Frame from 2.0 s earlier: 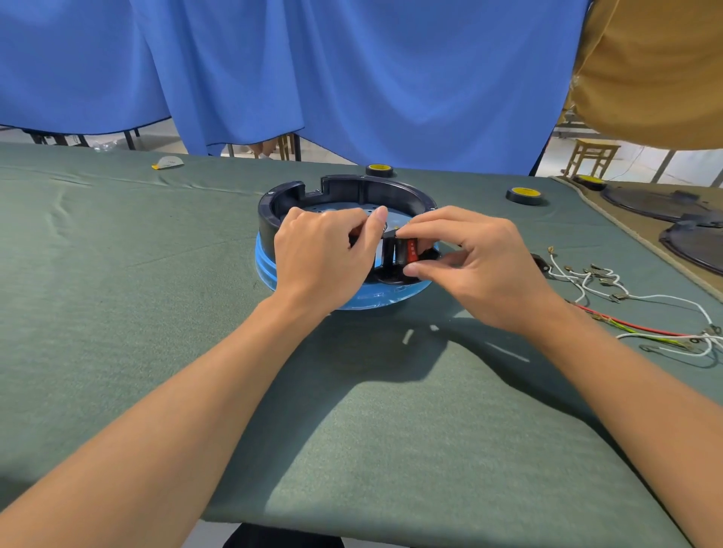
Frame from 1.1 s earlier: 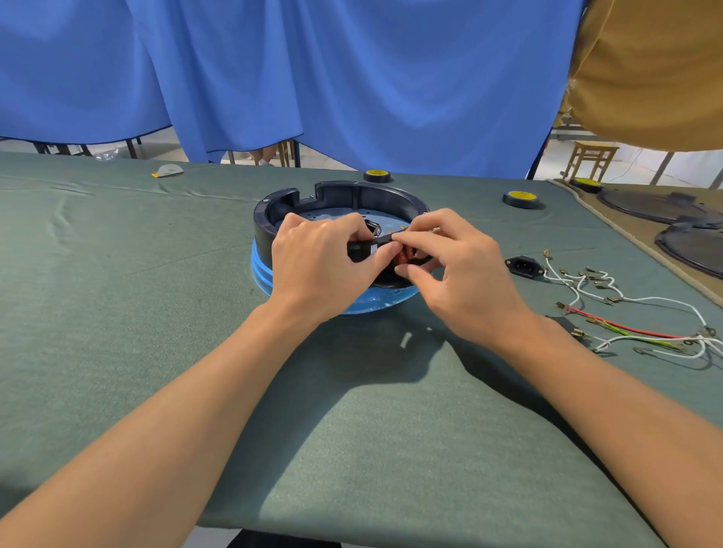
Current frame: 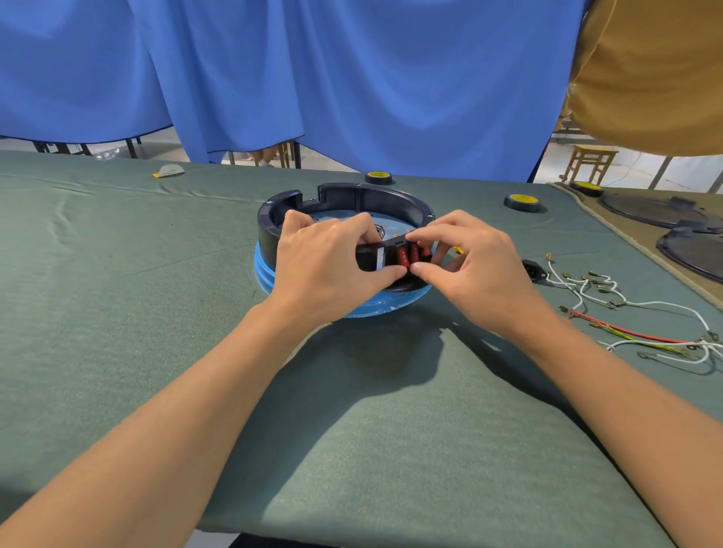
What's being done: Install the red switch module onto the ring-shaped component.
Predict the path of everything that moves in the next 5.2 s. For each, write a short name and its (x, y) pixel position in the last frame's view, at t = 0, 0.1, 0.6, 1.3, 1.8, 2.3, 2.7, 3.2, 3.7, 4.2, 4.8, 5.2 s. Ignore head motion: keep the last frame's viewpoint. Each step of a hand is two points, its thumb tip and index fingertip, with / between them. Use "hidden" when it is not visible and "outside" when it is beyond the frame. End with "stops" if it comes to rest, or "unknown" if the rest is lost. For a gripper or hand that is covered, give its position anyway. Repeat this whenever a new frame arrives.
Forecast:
red rocker switch module: (568, 331) (568, 331) (568, 331) (570, 340) (536, 311) (424, 240) (410, 245) (392, 273) (392, 274) (388, 275) (392, 274) (388, 266)
left hand: (404, 258)/(369, 247) (401, 259)/(369, 243) (401, 236)/(373, 244) (394, 243)/(365, 258) (394, 232)/(368, 249) (359, 230)/(347, 251) (360, 229)/(344, 261) (364, 232)/(351, 253) (372, 238)/(363, 248) (362, 235)/(361, 253) (391, 256)/(366, 242) (387, 243)/(375, 232)
right hand: (413, 265)/(406, 238) (409, 267)/(405, 238) (405, 242)/(404, 241) (528, 315)/(513, 308) (518, 318)/(500, 292) (419, 254)/(414, 197) (413, 257)/(412, 201) (397, 280)/(383, 229) (397, 278)/(389, 248) (393, 279)/(381, 248) (401, 264)/(386, 243) (426, 247)/(410, 235)

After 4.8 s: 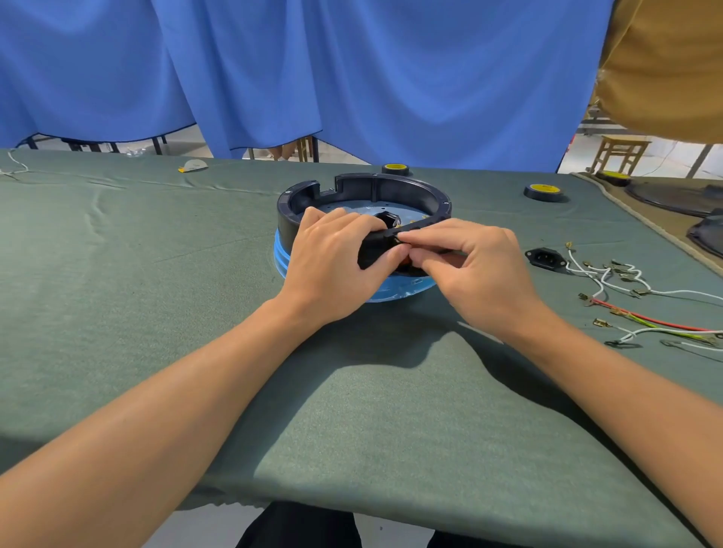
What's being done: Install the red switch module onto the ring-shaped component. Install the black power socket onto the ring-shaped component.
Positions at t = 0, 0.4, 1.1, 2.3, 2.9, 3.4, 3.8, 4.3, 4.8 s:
red rocker switch module: hidden (416, 244) (416, 243) hidden hidden (302, 234) (296, 223) hidden hidden
red rocker switch module: (407, 258) (402, 249) (399, 245) hidden hidden (293, 226) (292, 215) hidden hidden
black power socket: (546, 259) (546, 259) (546, 259) hidden (506, 246) (497, 237) (480, 226) (490, 212) (477, 217)
left hand: (406, 242)/(382, 229) (403, 228)/(390, 219) (403, 249)/(395, 220) (451, 230)/(425, 224) (426, 222)/(399, 250) (458, 203)/(429, 224) (458, 219)/(430, 230) (454, 200)/(426, 228) (427, 248)/(447, 247)
right hand: (416, 250)/(401, 228) (441, 232)/(426, 221) (445, 234)/(429, 227) (536, 257)/(532, 240) (506, 238)/(500, 232) (495, 230)/(481, 215) (463, 247)/(464, 211) (470, 225)/(476, 195) (468, 240)/(466, 196)

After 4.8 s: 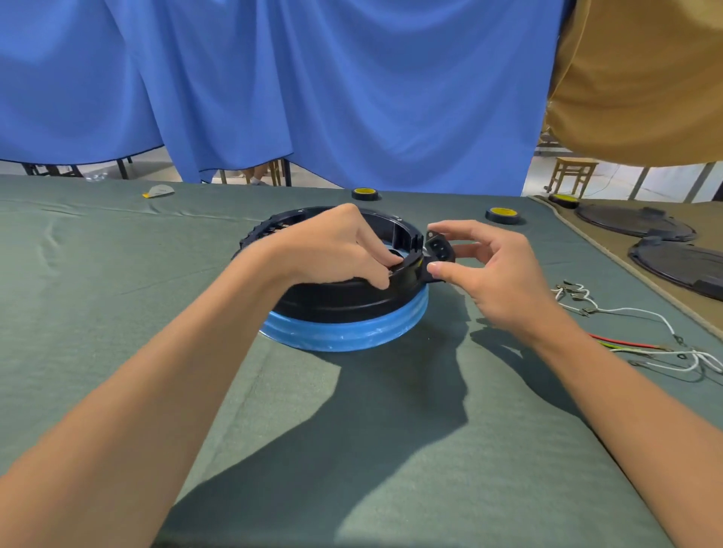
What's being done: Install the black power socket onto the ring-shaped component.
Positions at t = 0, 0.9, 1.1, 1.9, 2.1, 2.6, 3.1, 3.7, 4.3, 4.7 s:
black power socket: (437, 247) (418, 232) (418, 235) (415, 239) (412, 239) (415, 244) stops
left hand: (391, 279)/(411, 276) (417, 236)/(421, 223) (416, 238)/(427, 226) (391, 244)/(410, 218) (393, 227)/(413, 223) (407, 232)/(407, 244) (407, 228)/(406, 230) (406, 233)/(402, 228) (410, 229)/(406, 229) (407, 230)/(404, 234)
right hand: (430, 268)/(427, 228) (429, 239)/(426, 221) (434, 241)/(432, 228) (423, 251)/(422, 222) (419, 252)/(413, 227) (418, 237)/(409, 235) (415, 237)/(414, 229) stops

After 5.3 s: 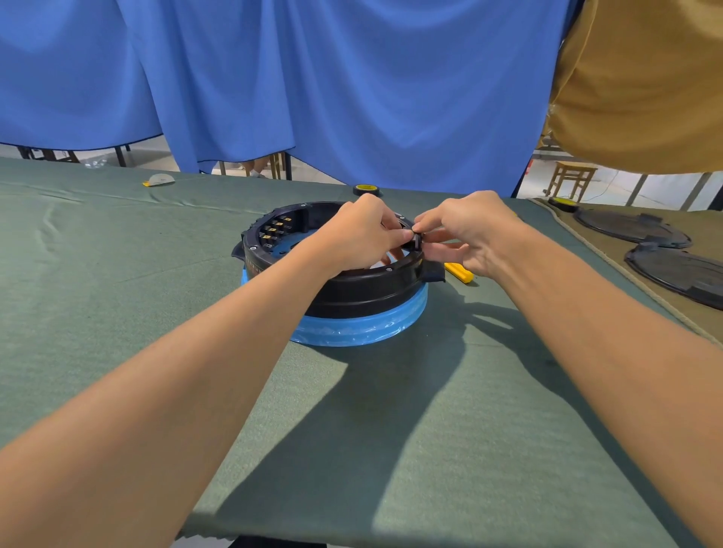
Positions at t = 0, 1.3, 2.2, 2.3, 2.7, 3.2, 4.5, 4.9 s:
white wire with terminals: (623, 312) (623, 312) (623, 312) (623, 312) (623, 312) hidden (544, 271) (587, 272)
left hand: (410, 227)/(407, 242) (406, 228)/(406, 234) (381, 231)/(408, 233) (379, 232)/(411, 237) (422, 230)/(413, 245) (415, 270)/(409, 283) (423, 273)/(411, 286) (426, 271)/(413, 285)
right hand: (419, 234)/(416, 225) (417, 238)/(416, 234) (449, 249)/(416, 239) (455, 253)/(414, 236) (498, 264)/(475, 261) (567, 291)/(552, 272) (539, 234)/(536, 220) (572, 237)/(575, 228)

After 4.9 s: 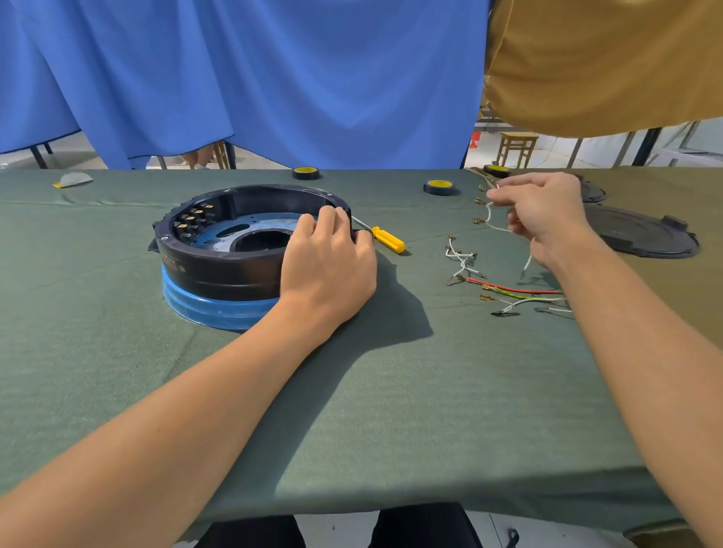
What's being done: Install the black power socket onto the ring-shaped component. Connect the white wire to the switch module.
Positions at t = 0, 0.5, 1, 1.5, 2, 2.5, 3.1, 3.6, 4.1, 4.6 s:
white wire with terminals: (503, 229) (476, 255) (490, 253) stops
branched white wire with terminals: (537, 302) (537, 302) (537, 302) (585, 304) (587, 304) (535, 260) (341, 131) (294, 147) (249, 159) (246, 173)
left hand: (352, 245)/(342, 260) (352, 246)/(340, 262) (355, 249)/(343, 265) (354, 249)/(343, 264) (358, 249)/(344, 263) (354, 254)/(341, 260) (341, 165)/(345, 203) (279, 180)/(284, 186) (227, 163)/(235, 169) (223, 167)/(231, 171)
right hand: (488, 198)/(492, 189) (459, 240)/(461, 236) (499, 290)/(495, 286) (521, 318)/(511, 309) (554, 314)/(543, 310) (508, 257)/(508, 252) (354, 147)/(354, 131) (323, 113)/(314, 104) (281, 138)/(279, 136) (274, 178)/(268, 164)

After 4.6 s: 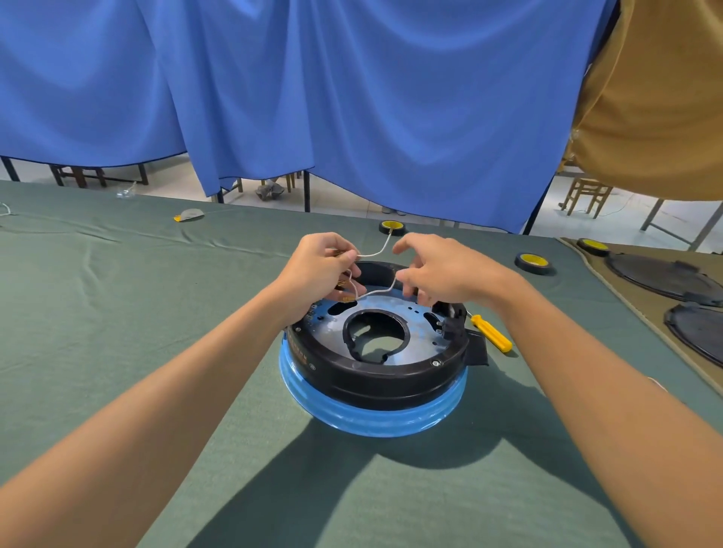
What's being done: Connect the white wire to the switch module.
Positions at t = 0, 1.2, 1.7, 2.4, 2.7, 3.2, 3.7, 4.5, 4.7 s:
black and blue ring-shaped housing: (375, 347) (374, 345) (386, 356) (389, 358) stops
branched white wire with terminals: (378, 271) (366, 320) (368, 337) (368, 344) (369, 337) stops
left hand: (349, 253)/(357, 259) (327, 271)/(323, 270) (324, 288)/(337, 279) (319, 293)/(313, 319) (319, 290)/(318, 312) (315, 291)/(318, 309) (314, 291)/(318, 310) (312, 289)/(321, 318) (309, 289)/(321, 317)
right hand: (397, 270)/(389, 251) (355, 297)/(346, 313) (350, 303)/(347, 318) (352, 306)/(344, 306) (352, 300)/(350, 299) (347, 299)/(348, 296) (347, 295)/(344, 294) (329, 315)/(328, 316) (338, 313)/(332, 312)

